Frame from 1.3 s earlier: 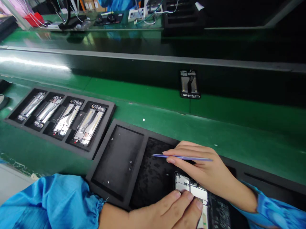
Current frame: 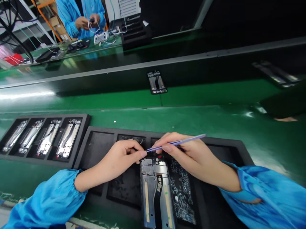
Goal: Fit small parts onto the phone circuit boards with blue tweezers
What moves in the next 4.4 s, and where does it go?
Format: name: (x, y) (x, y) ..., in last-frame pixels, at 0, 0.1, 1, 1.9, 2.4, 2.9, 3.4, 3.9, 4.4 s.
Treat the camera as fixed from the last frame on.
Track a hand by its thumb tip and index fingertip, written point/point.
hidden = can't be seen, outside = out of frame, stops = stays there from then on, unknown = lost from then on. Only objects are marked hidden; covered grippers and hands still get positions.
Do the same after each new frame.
blue tweezers: (176, 143) (189, 139) (192, 174) (192, 181) (189, 182) (183, 145) (151, 144) (153, 146) (165, 136)
open phone with circuit board: (157, 194) (157, 192) (156, 184) (155, 184) (155, 184) (153, 189) stops
left hand: (146, 152)/(143, 158) (146, 153)/(142, 158) (144, 151)/(142, 160) (144, 155)/(143, 163) (142, 157)/(141, 164) (139, 158)/(139, 163) (140, 156)/(141, 162) (141, 157)/(139, 163) (141, 157)/(140, 161)
right hand: (164, 143)/(159, 148) (172, 145)/(165, 145) (185, 169)/(167, 159) (187, 172)/(174, 171) (193, 180)/(169, 170) (153, 151)/(159, 154) (139, 147)/(149, 155) (139, 147)/(149, 156) (148, 141)/(152, 145)

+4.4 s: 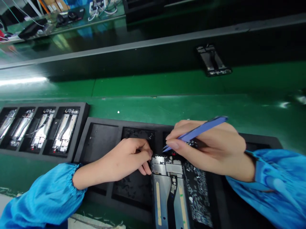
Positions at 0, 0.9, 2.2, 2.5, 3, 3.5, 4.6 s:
blue tweezers: (195, 133) (191, 180) (195, 159) (195, 160) (191, 149) (190, 150) (178, 139)
open phone with circuit board: (169, 193) (169, 194) (164, 193) (167, 195) (169, 197) (168, 196) (173, 201)
right hand: (168, 140)/(172, 143) (162, 171)/(163, 168) (165, 158)/(164, 159) (160, 161)/(159, 159) (161, 156)/(162, 160) (161, 156)/(161, 159) (157, 151)/(156, 155)

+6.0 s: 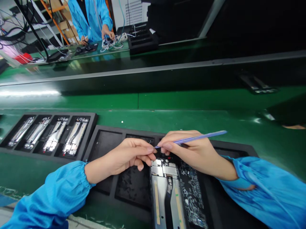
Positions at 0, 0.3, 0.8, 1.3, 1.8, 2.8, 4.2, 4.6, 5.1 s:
blue tweezers: (190, 139) (193, 145) (191, 172) (181, 145) (183, 151) (212, 153) (233, 154) (226, 169) (234, 189)
open phone with circuit board: (167, 194) (167, 194) (167, 194) (166, 191) (167, 191) (169, 193) (177, 196) (182, 193) (168, 193)
left hand: (157, 150)/(155, 154) (154, 149)/(152, 151) (150, 156)/(151, 156) (150, 160)/(153, 160) (150, 162)/(154, 163) (152, 157)/(152, 157) (170, 157)/(165, 162) (174, 171)/(171, 170) (173, 209)/(179, 189)
right hand: (162, 144)/(162, 152) (161, 148)/(158, 150) (158, 161)/(152, 159) (160, 151)/(159, 157) (159, 156)/(157, 159) (190, 148)/(184, 157) (210, 153)/(202, 156) (202, 166)/(196, 164) (204, 178)/(197, 174)

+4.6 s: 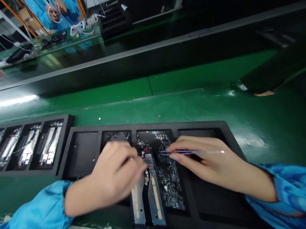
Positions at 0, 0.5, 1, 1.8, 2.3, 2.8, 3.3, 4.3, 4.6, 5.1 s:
blue tweezers: (192, 153) (199, 172) (195, 185) (134, 134) (136, 132) (137, 137) (142, 149) (157, 145) (152, 145) (154, 140)
open phone with circuit board: (148, 189) (144, 185) (143, 186) (142, 180) (142, 179) (142, 179) (117, 181) (134, 187) (137, 188) (146, 185)
left hand: (143, 166)/(142, 164) (150, 200)/(154, 179) (162, 221)/(153, 181) (147, 193)/(153, 179) (146, 190)/(152, 178) (147, 192)/(152, 179) (114, 155)/(115, 165) (115, 168)/(125, 158) (116, 167)/(125, 157) (127, 152)/(131, 151)
right hand: (172, 154)/(167, 152) (174, 165)/(167, 163) (189, 173)/(171, 173) (124, 138)/(124, 140) (126, 136)/(128, 140) (128, 143)/(125, 143) (134, 147)/(125, 151) (140, 150)/(139, 152) (137, 148)/(136, 147) (139, 138)/(154, 140)

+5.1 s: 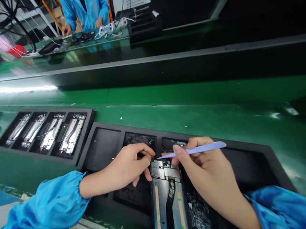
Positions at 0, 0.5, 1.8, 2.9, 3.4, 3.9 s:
blue tweezers: (191, 151) (193, 153) (200, 145) hidden hidden (227, 190)
open phone with circuit board: (168, 196) (168, 197) (160, 191) hidden (213, 70) (213, 70)
black foam tray of small parts: (164, 181) (164, 181) (164, 181) (164, 181) (164, 181) (178, 159)
black foam tray holding four phones: (43, 133) (43, 133) (43, 133) (33, 143) (34, 137) (9, 156)
left hand: (152, 157)/(156, 156) (153, 159)/(154, 159) (156, 159)/(154, 158) (72, 174)/(72, 162) (81, 163)/(78, 159) (68, 185)/(61, 195)
right hand: (174, 145)/(188, 150) (173, 148)/(186, 153) (181, 141)/(174, 140) unknown

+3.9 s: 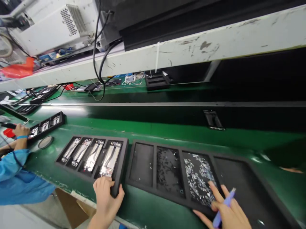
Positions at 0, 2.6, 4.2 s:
blue tweezers: (224, 208) outside hidden
black foam tray of small parts: (186, 178) (208, 159) (208, 159)
black foam tray holding four phones: (91, 157) outside hidden
left hand: (117, 182)/(115, 186) (196, 226)/(205, 222) unknown
right hand: (199, 209)/(214, 214) outside unknown

